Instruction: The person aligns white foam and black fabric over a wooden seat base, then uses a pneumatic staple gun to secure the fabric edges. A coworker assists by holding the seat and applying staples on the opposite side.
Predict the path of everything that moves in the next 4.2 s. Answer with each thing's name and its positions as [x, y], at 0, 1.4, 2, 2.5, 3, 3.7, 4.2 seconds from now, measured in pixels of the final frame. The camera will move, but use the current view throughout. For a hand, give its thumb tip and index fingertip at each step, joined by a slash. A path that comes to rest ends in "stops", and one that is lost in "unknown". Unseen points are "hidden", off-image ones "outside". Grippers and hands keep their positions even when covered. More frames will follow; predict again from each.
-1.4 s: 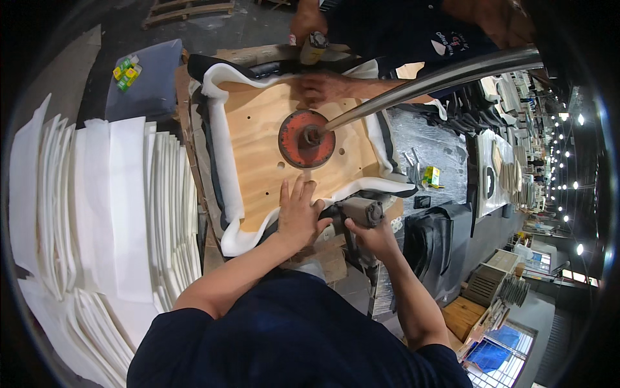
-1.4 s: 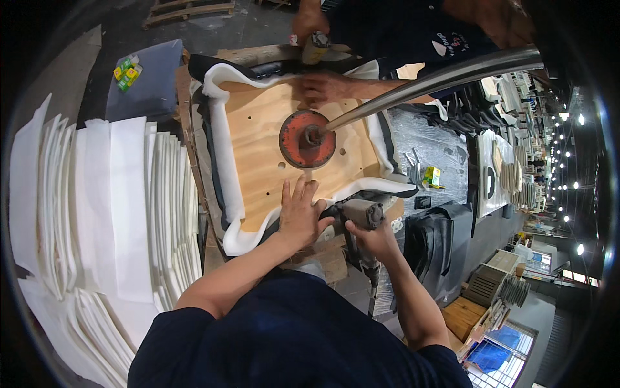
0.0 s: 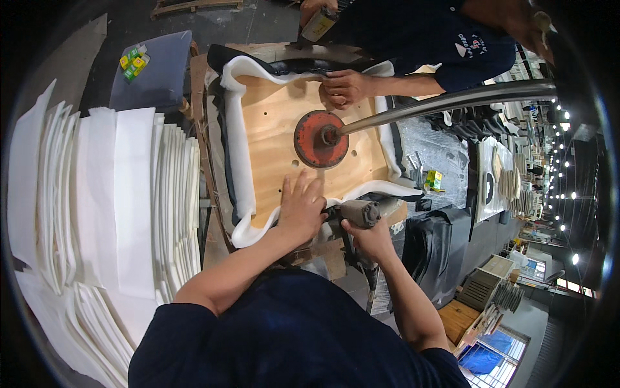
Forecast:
grey pneumatic staple gun: [356, 215] [351, 217] [348, 217] [346, 221] [345, 236] [357, 261] [360, 253]
wooden seat with foam and black cover: [308, 151] [310, 150] [312, 147] [311, 144] [310, 151] [321, 157] [320, 153]
padded rotating seat mold: [215, 160] [215, 160] [215, 160] [215, 160] [377, 210] [397, 186] [396, 178]
left hand: [326, 215]/[322, 206] [320, 210]/[321, 185] [318, 213]/[315, 175] [308, 201]/[313, 172] [238, 206]/[239, 192] [272, 222]/[273, 209] [322, 232]/[321, 224]
right hand: [343, 224]/[347, 214] [336, 225]/[342, 213] [335, 226]/[338, 215] [330, 228]/[334, 221] [332, 238]/[348, 216] [341, 268]/[351, 248] [346, 253]/[363, 237]

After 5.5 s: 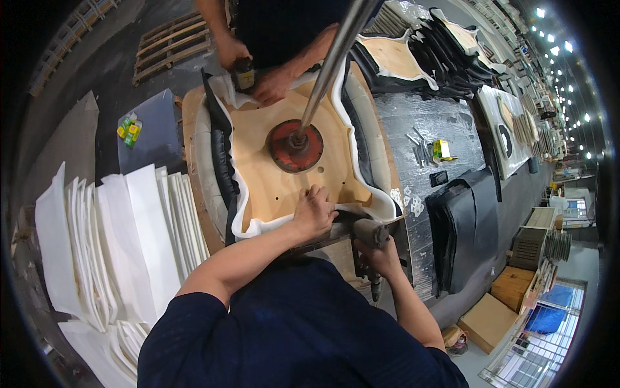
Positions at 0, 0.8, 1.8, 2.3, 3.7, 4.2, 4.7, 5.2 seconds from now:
grey pneumatic staple gun: [368, 234] [365, 209] [362, 202] [364, 203] [319, 221] [395, 241] [375, 235] [362, 211]
left hand: [337, 215]/[330, 214] [339, 210]/[335, 209] [292, 238]/[291, 227] [297, 234]/[288, 230] [299, 222]/[294, 220] [296, 220]/[291, 217] [337, 215]/[332, 203] [341, 211]/[335, 208]
right hand: [356, 242]/[360, 229] [352, 216]/[356, 216] [347, 209]/[354, 208] [348, 210]/[354, 206] [300, 229]/[306, 221] [374, 248]/[382, 240] [358, 238]/[362, 231] [349, 216]/[352, 217]

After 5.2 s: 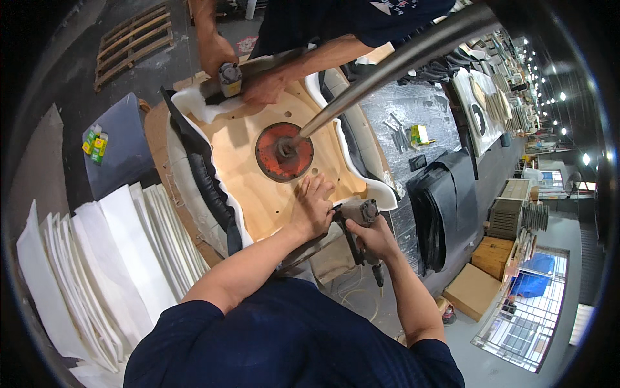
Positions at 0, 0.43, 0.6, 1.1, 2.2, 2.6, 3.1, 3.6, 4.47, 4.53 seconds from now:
grey pneumatic staple gun: [357, 213] [355, 208] [359, 206] [351, 211] [350, 213] [343, 213] [338, 215] [337, 220] [330, 224] [331, 224]
left hand: [334, 213]/[328, 210] [334, 210]/[330, 207] [331, 215]/[323, 207] [331, 214]/[325, 209] [317, 221]/[310, 211] [316, 217]/[311, 210] [310, 215]/[306, 210] [304, 217]/[306, 198] [307, 227]/[296, 191] [305, 226]/[296, 191]
right hand: [345, 221]/[347, 220] [343, 217]/[346, 209] [346, 216]/[349, 209] [340, 222]/[344, 212] [334, 224]/[339, 216] [329, 225]/[333, 213] [325, 228]/[328, 218] [324, 234]/[329, 229] [317, 235]/[323, 232] [318, 234]/[323, 231]

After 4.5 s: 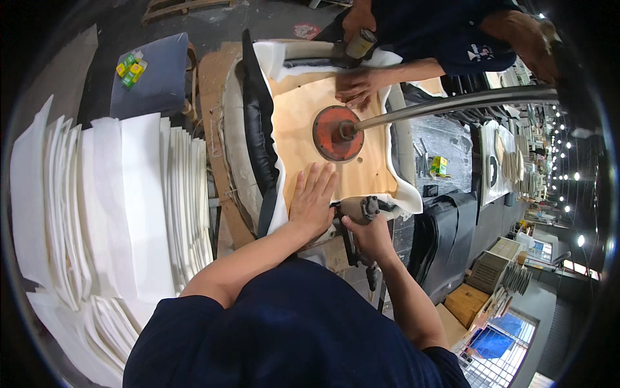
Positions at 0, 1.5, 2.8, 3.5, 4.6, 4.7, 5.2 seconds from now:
grey pneumatic staple gun: [358, 211] [406, 200] hidden hidden [400, 194] stops
wooden seat with foam and black cover: [333, 144] [433, 155] [344, 148] [390, 161] [417, 182] [416, 179] [440, 162]
padded rotating seat mold: [406, 150] [406, 150] [409, 126] [413, 131] [432, 143] [440, 147] [443, 188]
left hand: [330, 208]/[333, 172] [336, 211]/[322, 195] [349, 210]/[348, 201] [339, 205]/[336, 201] [340, 222]/[345, 210] [338, 222]/[343, 210] [335, 219]/[350, 198]
right hand: [344, 218]/[349, 217] [401, 200]/[401, 199] [385, 141]/[399, 128] [383, 148]/[398, 132] [407, 153]/[404, 149] [412, 158]/[409, 153] [408, 248]/[405, 247]

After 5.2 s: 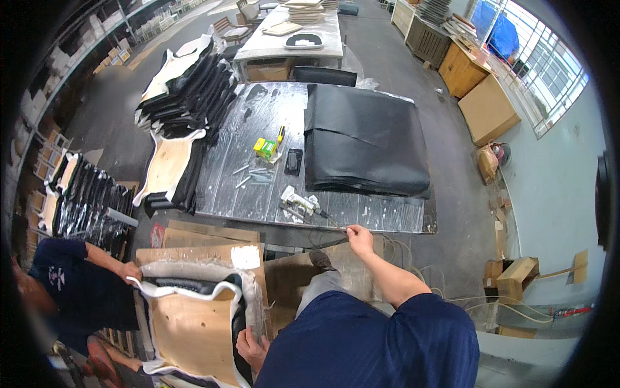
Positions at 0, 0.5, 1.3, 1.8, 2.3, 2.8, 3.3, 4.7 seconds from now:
black fabric sheet: [364, 138] [366, 126] [367, 125] [361, 116] [352, 130] [343, 129] [346, 131] [362, 136]
left hand: [265, 340]/[246, 326] [261, 319]/[241, 317] [258, 283]/[242, 276] [328, 215]/[326, 212] [330, 173]/[331, 179] [304, 181]/[304, 186] [286, 183]/[285, 185] [308, 187]/[309, 191]
right hand: [346, 227]/[347, 226] [352, 145]/[355, 137] [342, 129]/[342, 128] [345, 154]/[346, 151] [348, 177]/[349, 172] [356, 177]/[356, 173] [365, 179]/[364, 175] [364, 200]/[366, 197]

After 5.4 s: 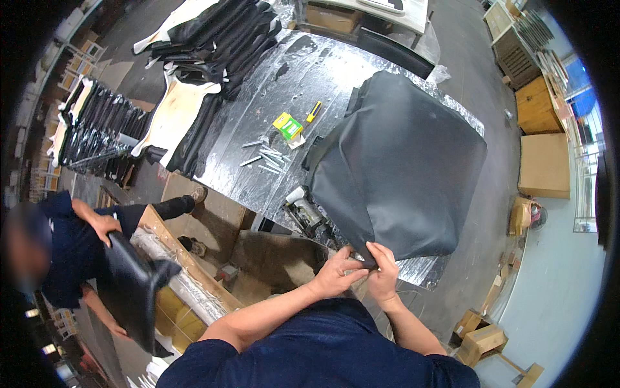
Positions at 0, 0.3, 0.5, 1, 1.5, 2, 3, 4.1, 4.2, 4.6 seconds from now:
black fabric sheet: [397, 175] [394, 171] [398, 172] [389, 175] [325, 225] [200, 270] [217, 309] [169, 323] [170, 322] [176, 315]
left hand: [363, 271]/[365, 263] [338, 211]/[346, 208] [343, 203]/[349, 198] [326, 190]/[327, 184] [315, 238]/[309, 231] [226, 311]/[218, 302] [241, 348]/[239, 348] [121, 342]/[117, 341] [120, 337]/[111, 337] [198, 366]/[201, 366]
right hand: [371, 265]/[370, 244] [387, 270]/[382, 258] [390, 278]/[385, 267] [384, 287]/[373, 271] [432, 258]/[430, 204] [159, 190]/[143, 188] [163, 250]/[166, 243] [105, 241]/[105, 227] [114, 238]/[114, 223] [200, 254]/[206, 228]

